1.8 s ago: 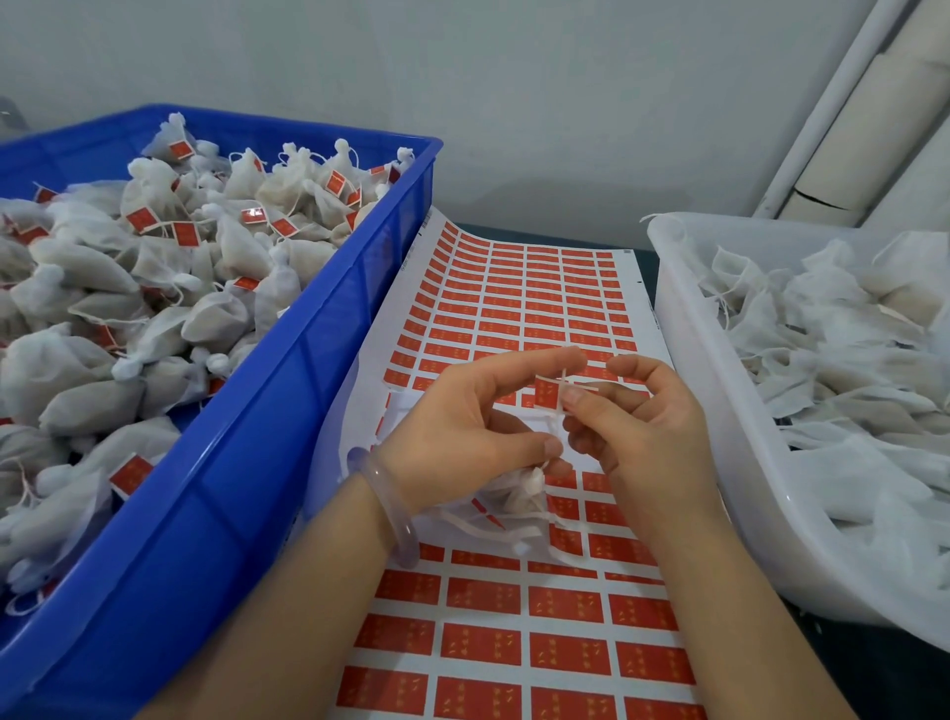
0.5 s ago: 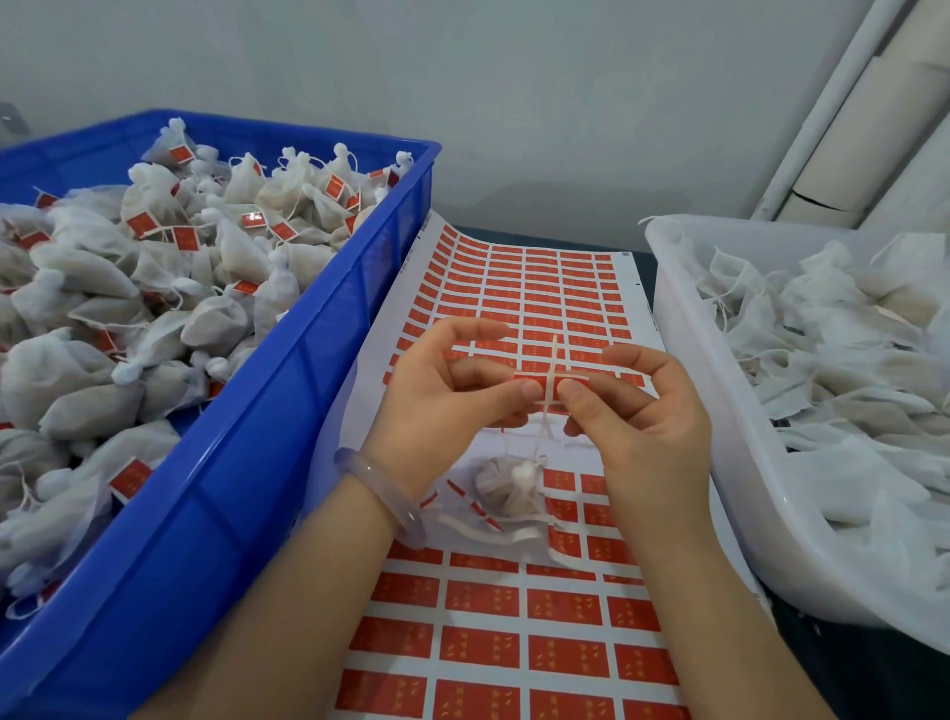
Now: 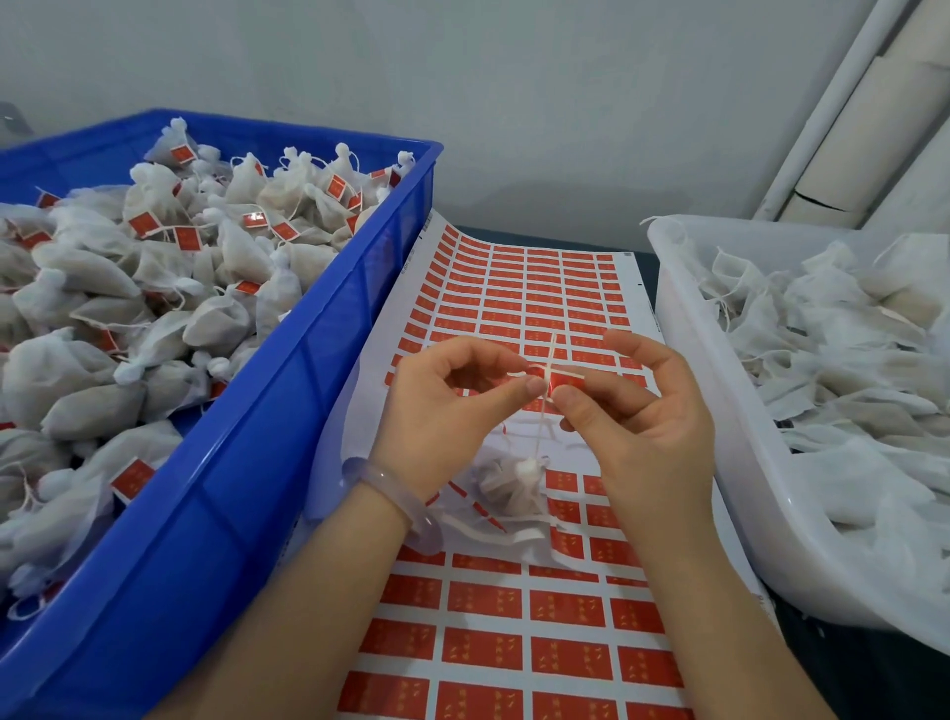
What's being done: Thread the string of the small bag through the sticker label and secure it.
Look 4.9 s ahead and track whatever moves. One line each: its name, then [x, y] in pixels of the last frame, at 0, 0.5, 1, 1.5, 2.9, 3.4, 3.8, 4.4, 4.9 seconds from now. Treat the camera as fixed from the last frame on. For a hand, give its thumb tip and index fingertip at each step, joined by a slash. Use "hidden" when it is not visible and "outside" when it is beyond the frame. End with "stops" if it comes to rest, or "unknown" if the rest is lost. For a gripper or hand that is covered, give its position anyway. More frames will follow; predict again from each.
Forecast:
left hand: [546, 375]/[532, 358] [549, 378]/[556, 355] [545, 379]/[554, 357] [547, 384]/[559, 362] [546, 379]/[559, 369] [540, 380]/[552, 377] [538, 368]/[554, 370] [536, 371]/[547, 373] [535, 371]/[542, 371]
right hand: [555, 392]/[600, 345] [554, 395]/[590, 347] [555, 392]/[597, 352] [559, 387]/[604, 347] [554, 384]/[597, 347] [548, 390]/[581, 361] [547, 397]/[548, 368] [558, 384]/[558, 367] [559, 388]/[561, 371]

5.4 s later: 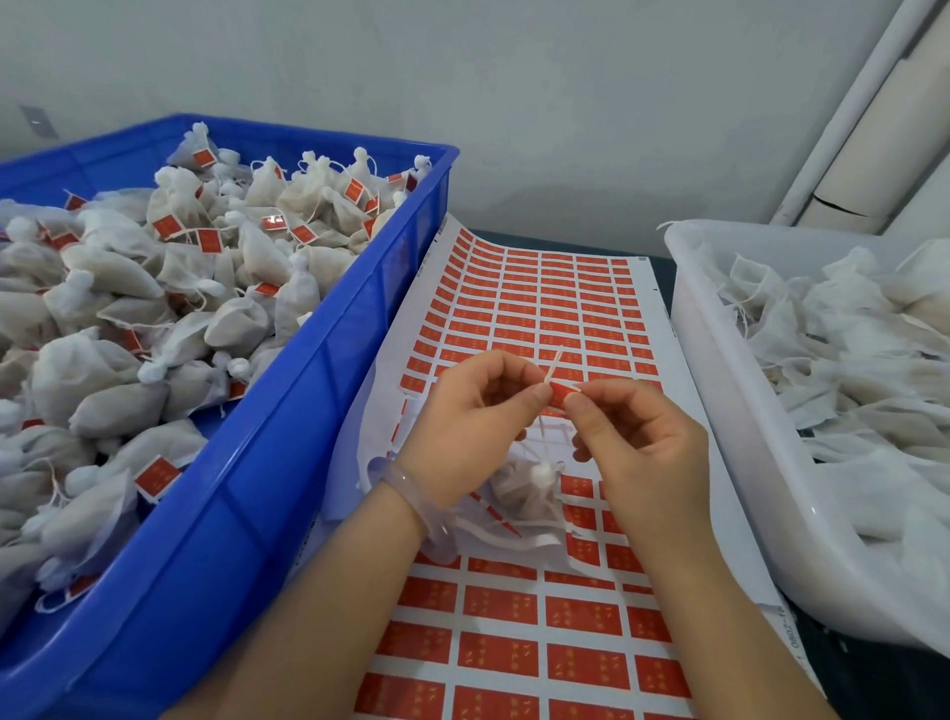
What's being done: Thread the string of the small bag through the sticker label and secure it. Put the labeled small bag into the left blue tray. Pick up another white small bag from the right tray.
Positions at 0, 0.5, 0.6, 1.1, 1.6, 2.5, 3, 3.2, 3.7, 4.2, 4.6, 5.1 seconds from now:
small white drawstring bag: [525, 488] [524, 491] [526, 481] [544, 437] [347, 218] [297, 309] stops
red sticker label: [561, 395] [563, 391] [541, 366] [489, 364] hidden hidden hidden hidden hidden hidden hidden hidden
left hand: [551, 379]/[559, 374] [553, 378]/[561, 376] [531, 356]/[535, 356] [481, 345]/[475, 326] [427, 324]/[455, 324] [457, 326]/[481, 331] [461, 329]/[484, 334] [463, 330]/[484, 335] [473, 338]/[488, 341] [476, 338]/[492, 341] [482, 341]/[496, 345] [483, 342]/[499, 347]
right hand: [575, 396]/[578, 387] [573, 397]/[582, 346] [555, 405]/[560, 362] [537, 418]/[547, 406] [373, 178]/[394, 150] [724, 335]/[726, 330] [758, 330]/[729, 330] [747, 321]/[737, 305] [737, 342]/[752, 350] [770, 329]/[769, 314] [749, 344]/[758, 340] [774, 294]/[772, 300]

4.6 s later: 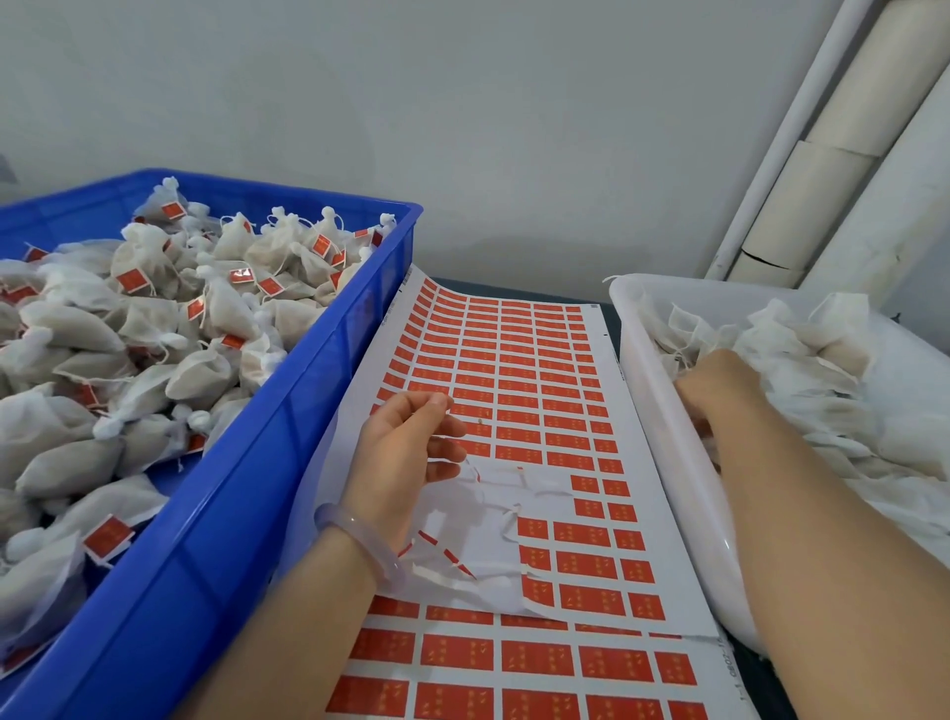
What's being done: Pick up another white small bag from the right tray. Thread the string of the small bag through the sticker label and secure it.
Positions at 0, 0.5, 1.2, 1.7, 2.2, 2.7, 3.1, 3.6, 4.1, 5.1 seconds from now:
small white drawstring bag: hidden hidden [673, 370] [684, 376] [715, 368] [692, 294] [483, 433] [487, 459] [483, 474] [469, 476]
left hand: [440, 391]/[454, 395] [441, 393]/[456, 396] [447, 395]/[462, 400] [448, 396]/[465, 405] [454, 399]/[467, 406] [449, 395]/[466, 404] [459, 380]/[484, 367] [470, 396]/[478, 397] [461, 393]/[472, 390] [419, 369]/[444, 369]
right hand: [686, 387]/[694, 383] [704, 342]/[703, 347] [667, 347]/[673, 365] [671, 332]/[677, 361] [733, 349]/[742, 338] [724, 256]/[717, 293] [453, 379]/[462, 389] [508, 417]/[506, 412] [485, 417]/[493, 417] [477, 429]/[472, 427]

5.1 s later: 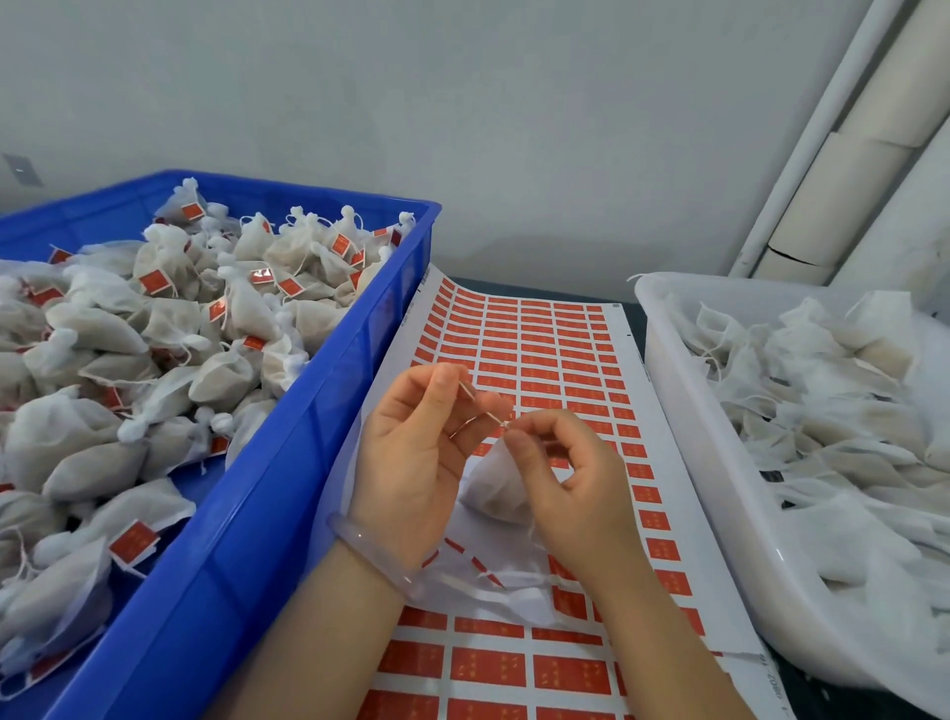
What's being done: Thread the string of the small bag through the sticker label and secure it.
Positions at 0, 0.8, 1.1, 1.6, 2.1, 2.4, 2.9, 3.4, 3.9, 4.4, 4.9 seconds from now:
small white drawstring bag: [500, 482] [511, 481] [516, 489] [505, 468] [512, 485] [510, 492] [526, 489] [524, 484] [522, 473] [521, 473] [503, 490]
left hand: [449, 372]/[473, 371] [466, 382]/[498, 387] [499, 383]/[514, 396] [419, 335]/[483, 321] [544, 431]/[555, 397] [536, 435]/[545, 412] [515, 407]/[532, 416] [533, 470]/[548, 455] [515, 438]/[513, 433] [500, 436]/[518, 435] [529, 421]/[546, 436]
right hand: [508, 435]/[502, 432] [509, 431]/[508, 414] [515, 426]/[517, 416] [525, 420]/[526, 410] [536, 416]/[535, 404] [542, 414]/[534, 412] [548, 414]/[535, 413] [538, 410]/[511, 403] [532, 423]/[516, 438] [530, 417]/[520, 431] [501, 444]/[488, 444]

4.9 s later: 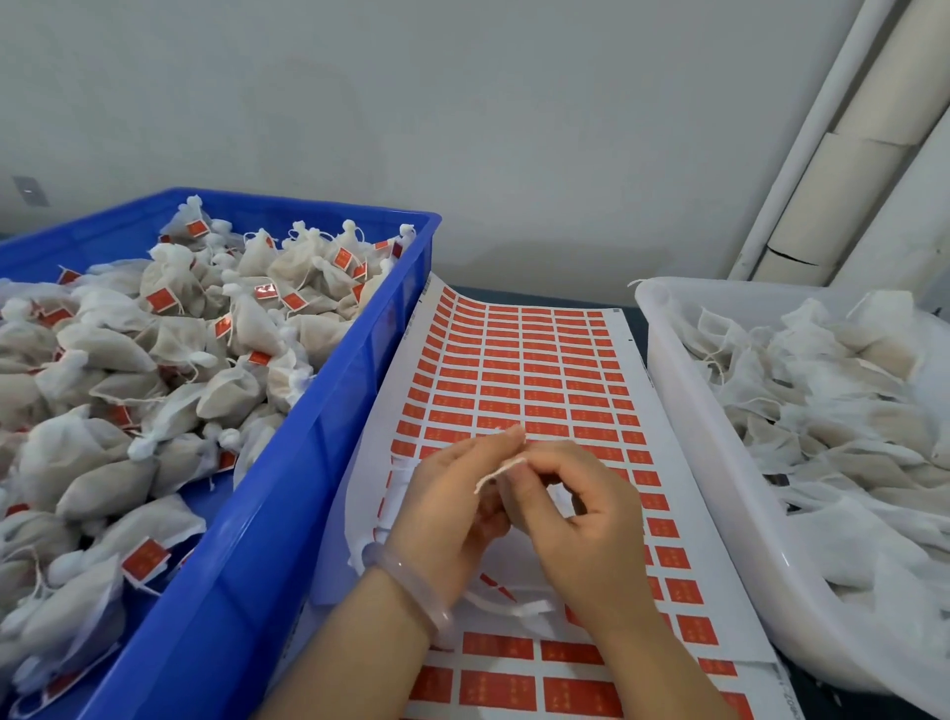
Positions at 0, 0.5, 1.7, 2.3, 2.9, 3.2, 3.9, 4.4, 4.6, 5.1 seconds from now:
small white drawstring bag: [508, 502] [541, 512] [533, 515] [521, 503] [532, 519] [511, 507] [522, 512] [520, 512] [528, 529] [536, 523]
left hand: [532, 432]/[549, 446] [553, 460]/[558, 475] [533, 456]/[540, 475] [521, 453]/[538, 468] [536, 456]/[549, 457] [524, 461]/[549, 479] [516, 455]/[548, 448] [520, 451]/[550, 458] [520, 455]/[542, 468] [538, 476]/[555, 462]
right hand: [504, 456]/[492, 456] [565, 438]/[543, 445] [527, 463]/[546, 429] [510, 467]/[560, 435] [530, 470]/[580, 443] [519, 461]/[548, 442] [515, 462]/[511, 452] [521, 461]/[515, 459] [531, 461]/[531, 469] [551, 443]/[551, 438]

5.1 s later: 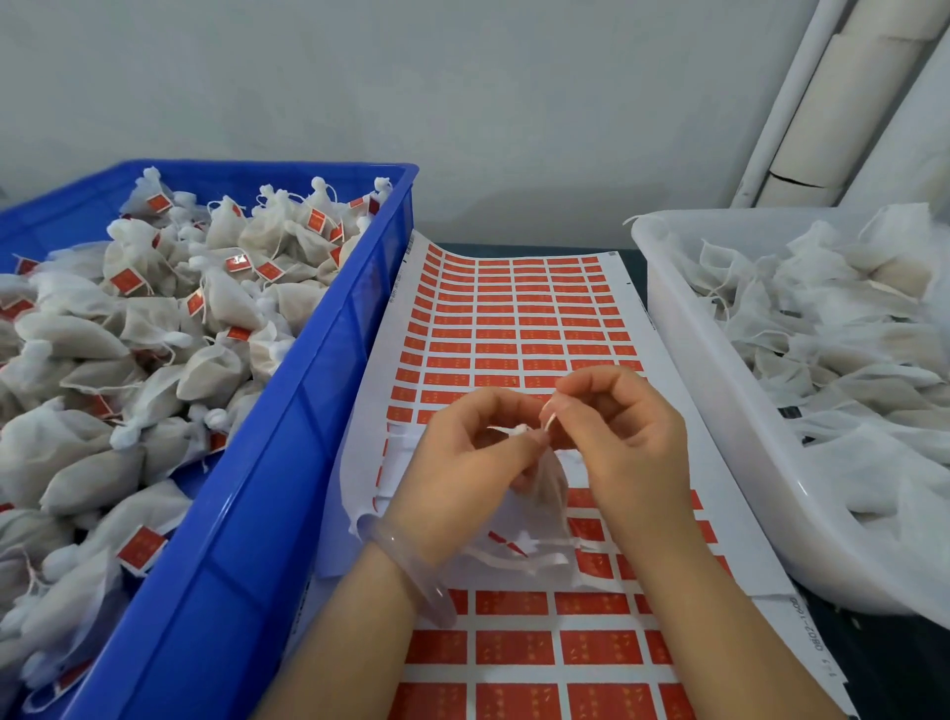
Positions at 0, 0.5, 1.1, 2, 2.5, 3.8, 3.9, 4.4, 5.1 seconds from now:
small white drawstring bag: [540, 478] [548, 469] [541, 465] [540, 497] [526, 485] [513, 496] [514, 495] [498, 490] [435, 446]
left hand: [539, 430]/[556, 413] [559, 446]/[557, 434] [515, 453]/[522, 446] [537, 442]/[545, 439] [525, 427]/[536, 449] [522, 416]/[534, 438] [528, 408]/[527, 430] [512, 407]/[524, 425] [423, 360]/[435, 373]
right hand: [550, 395]/[549, 389] [556, 381]/[539, 397] [542, 392]/[528, 426] [520, 423]/[505, 418] [554, 382]/[536, 405] [561, 375]/[537, 433] [562, 382]/[542, 439] [578, 369]/[550, 403] [646, 366]/[638, 367]

